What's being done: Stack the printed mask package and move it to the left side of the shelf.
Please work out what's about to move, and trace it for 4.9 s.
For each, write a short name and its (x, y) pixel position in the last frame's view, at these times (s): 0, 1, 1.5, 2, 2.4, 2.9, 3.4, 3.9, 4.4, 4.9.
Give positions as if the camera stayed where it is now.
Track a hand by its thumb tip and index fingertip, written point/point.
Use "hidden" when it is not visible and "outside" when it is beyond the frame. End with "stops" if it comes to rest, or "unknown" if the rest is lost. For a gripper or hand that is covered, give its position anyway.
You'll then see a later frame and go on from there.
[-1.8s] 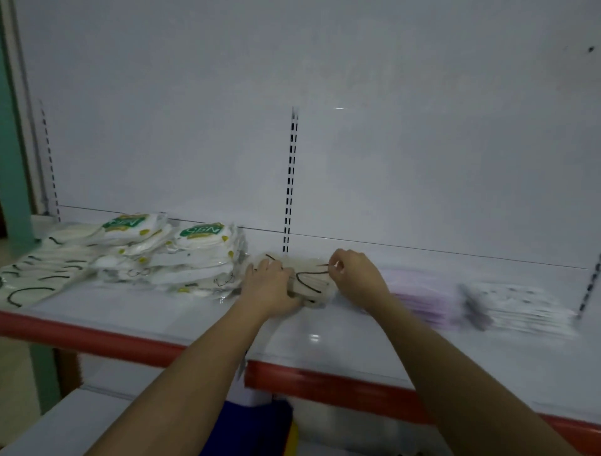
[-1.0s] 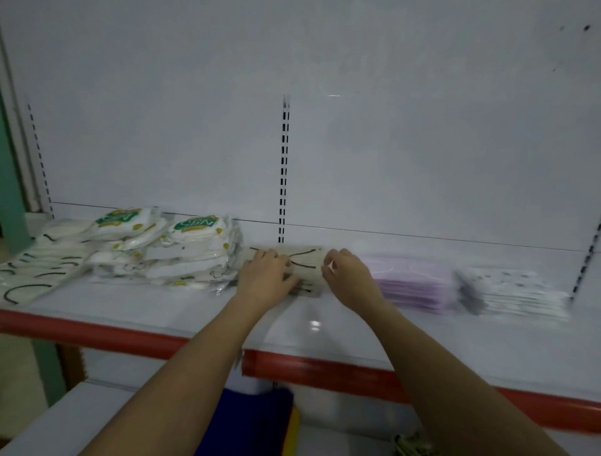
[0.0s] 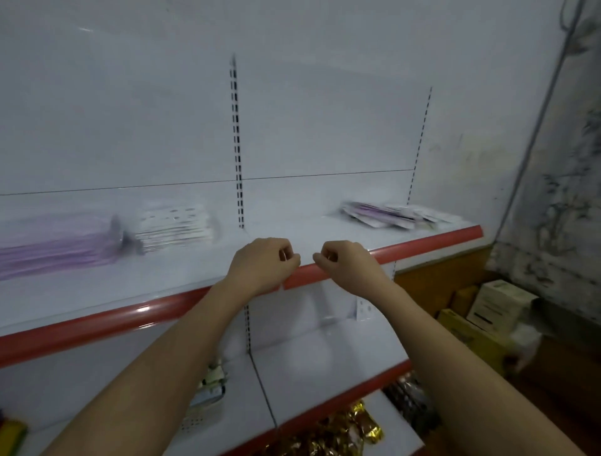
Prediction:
bundle of printed mask packages: hidden hidden hidden hidden hidden (325, 229) (340, 227) (342, 192) (346, 203) (352, 202)
single beige mask package: hidden (404, 194) (378, 206) (363, 201) (362, 199) (321, 229) (351, 224) stops
left hand: (297, 253)/(292, 262) (377, 206)/(375, 208) (351, 208)/(346, 209) (337, 201)/(335, 202) (333, 203)/(332, 203) (314, 211)/(308, 206) (353, 223)/(340, 214) (333, 183)/(334, 178) (339, 188)/(341, 171) (354, 186)/(348, 187)
right hand: (316, 255)/(331, 269) (390, 211)/(392, 209) (391, 212)/(384, 204) (386, 185)/(381, 187) (361, 192)/(359, 189) (362, 194)/(362, 195) (370, 185)/(372, 177) (346, 182)/(340, 177) (363, 211)/(361, 205) (351, 183)/(349, 186)

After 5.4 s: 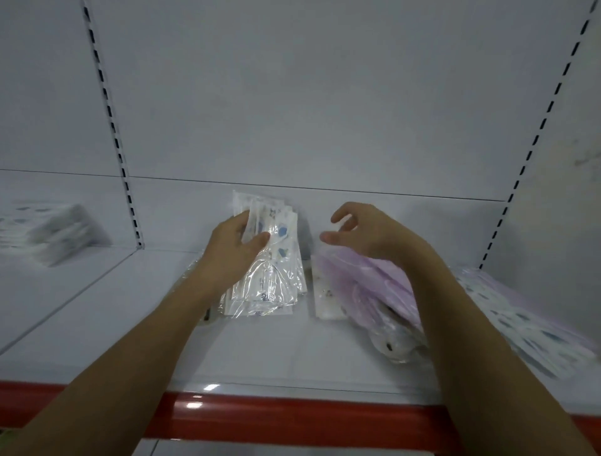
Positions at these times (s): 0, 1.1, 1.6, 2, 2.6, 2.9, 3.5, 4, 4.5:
bundle of printed mask packages: (266, 257) (223, 205) (263, 254) (259, 256) (248, 251) (247, 217) (272, 242) (284, 257) (279, 252)
left hand: (266, 230)/(271, 218) (212, 174)/(212, 156) (265, 230)/(271, 199) (262, 231)/(261, 195) (279, 229)/(273, 231) (233, 195)/(234, 196) (255, 216)/(258, 199) (278, 231)/(291, 225) (274, 202)/(291, 212)
right hand: (317, 234)/(329, 222) (282, 247)/(291, 234) (355, 255)/(353, 253) (316, 251)/(327, 242) (293, 199)/(298, 190) (348, 220)/(356, 206) (352, 258)/(351, 227) (378, 263)/(381, 266) (365, 168)/(367, 179)

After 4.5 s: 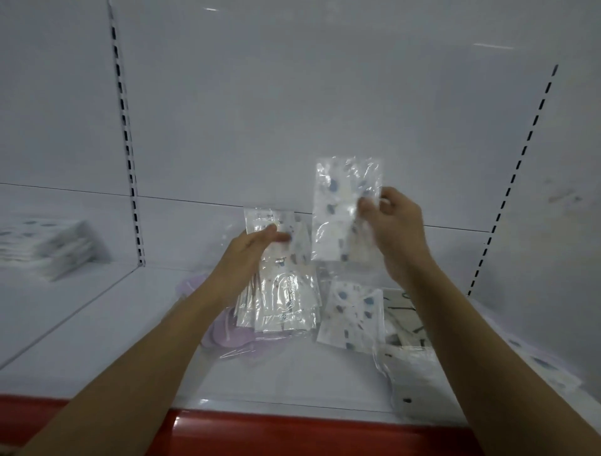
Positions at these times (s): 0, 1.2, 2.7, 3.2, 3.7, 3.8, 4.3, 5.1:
bundle of printed mask packages: (280, 273) (261, 255) (277, 263) (288, 267) (321, 281) (320, 288) (327, 286) (290, 253)
left hand: (278, 226)/(293, 235) (262, 233)/(254, 213) (281, 252)/(247, 188) (300, 247)/(294, 246) (337, 269)/(267, 187) (338, 270)/(276, 195) (342, 262)/(311, 231) (254, 230)/(226, 224)
right hand: (362, 198)/(364, 208) (319, 257)/(328, 256) (340, 307)/(347, 303) (294, 270)/(285, 270) (335, 278)/(344, 244) (331, 291)/(333, 252) (325, 283)/(321, 249) (327, 272)/(330, 258)

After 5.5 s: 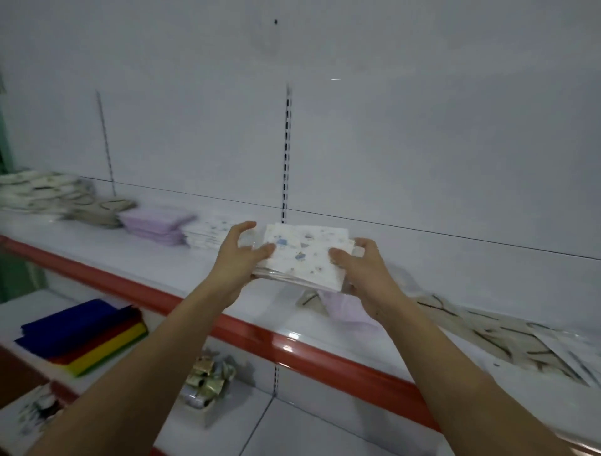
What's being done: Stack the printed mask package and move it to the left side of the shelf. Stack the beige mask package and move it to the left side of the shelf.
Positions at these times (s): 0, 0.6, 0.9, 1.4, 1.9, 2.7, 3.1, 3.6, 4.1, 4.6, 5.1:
bundle of printed mask packages: (303, 254) (205, 217) (219, 215) (233, 227) (236, 227) (229, 228) stops
bundle of beige mask packages: hidden hidden hidden hidden hidden hidden hidden hidden (587, 265) (500, 309) (454, 281)
left hand: (274, 245)/(258, 223) (167, 231)/(166, 208) (188, 214)/(189, 201) (208, 230)/(205, 210) (207, 224)/(205, 208) (195, 227)/(190, 235) (276, 285)/(269, 293) (471, 366)/(468, 350) (510, 248)/(488, 272) (505, 272)/(517, 288) (453, 269)/(463, 238)
right hand: (329, 250)/(346, 239) (198, 207)/(205, 201) (203, 211)/(226, 208) (212, 225)/(233, 219) (236, 207)/(256, 213) (218, 226)/(214, 243) (294, 288)/(298, 313) outside outside (577, 372)/outside (564, 368)/(579, 362)

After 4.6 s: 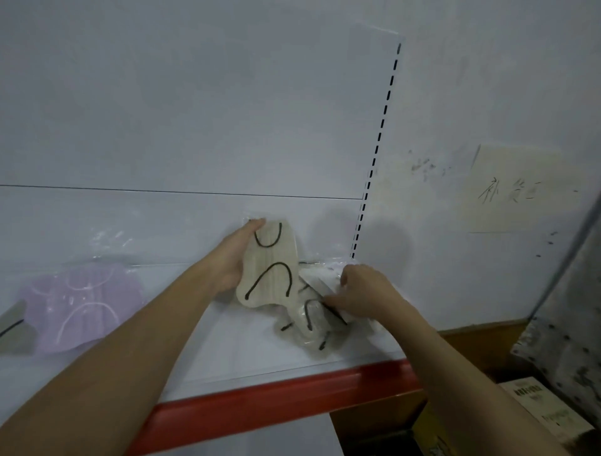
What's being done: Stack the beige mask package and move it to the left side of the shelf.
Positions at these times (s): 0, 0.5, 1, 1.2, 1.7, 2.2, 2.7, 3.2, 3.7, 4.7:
bundle of beige mask packages: (269, 263) (227, 245) (174, 224) (189, 227) (208, 226) (229, 217) (216, 220) (216, 193) (151, 206) (215, 228)
left hand: (269, 226)/(281, 238) (225, 233)/(230, 196) (163, 208)/(183, 200) (201, 185)/(195, 214) (209, 195)/(206, 199) (197, 188)/(206, 200) (206, 206)/(207, 203) (228, 196)/(200, 170) (153, 183)/(141, 178) (225, 224)/(220, 202)
right hand: (325, 299)/(345, 295) (316, 300)/(326, 290) (253, 255)/(259, 260) (246, 211)/(247, 219) (232, 240)/(240, 219) (278, 184)/(287, 198) (317, 167)/(316, 186) (227, 202)/(247, 161) (234, 279)/(253, 269) (274, 252)/(267, 251)

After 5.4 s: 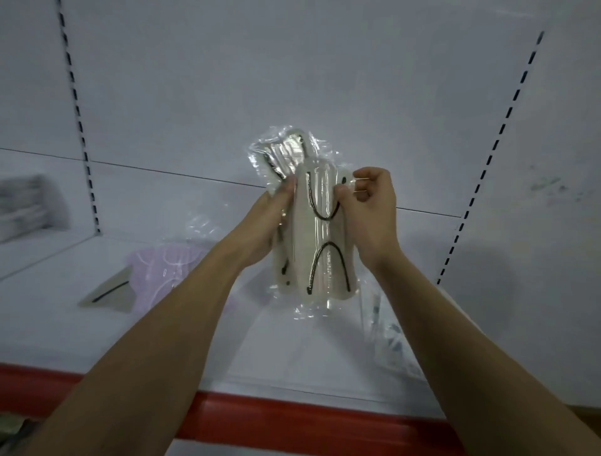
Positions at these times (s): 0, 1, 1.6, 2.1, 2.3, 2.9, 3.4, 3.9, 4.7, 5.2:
bundle of beige mask packages: (315, 230) (279, 238) (266, 230) (276, 229) (306, 224) (165, 191) outside outside outside outside
single beige mask package: (109, 291) (114, 290) (56, 174) hidden hidden hidden hidden hidden hidden hidden
left hand: (305, 179)/(321, 190) (122, 272)/(102, 267) (42, 198)/(48, 173) (273, 224)/(225, 198) (304, 238)/(270, 202) (191, 201)/(187, 185) outside outside outside outside
right hand: (339, 185)/(354, 173) (280, 236)/(278, 221) (268, 224)/(269, 206) (274, 218)/(258, 203) (338, 187)/(302, 191) (231, 223)/(230, 215) outside outside outside outside

